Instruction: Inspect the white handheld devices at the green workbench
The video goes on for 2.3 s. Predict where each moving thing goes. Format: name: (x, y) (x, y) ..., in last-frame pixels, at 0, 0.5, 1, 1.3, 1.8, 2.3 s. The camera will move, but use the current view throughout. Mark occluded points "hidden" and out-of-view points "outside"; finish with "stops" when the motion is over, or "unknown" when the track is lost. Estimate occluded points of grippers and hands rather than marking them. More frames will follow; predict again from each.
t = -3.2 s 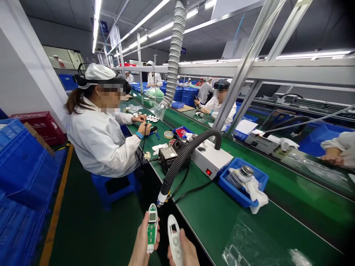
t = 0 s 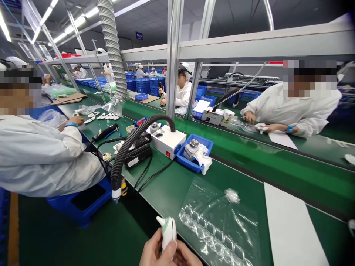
white thermometer body with green circuit board: hidden hidden outside (287, 264) outside outside

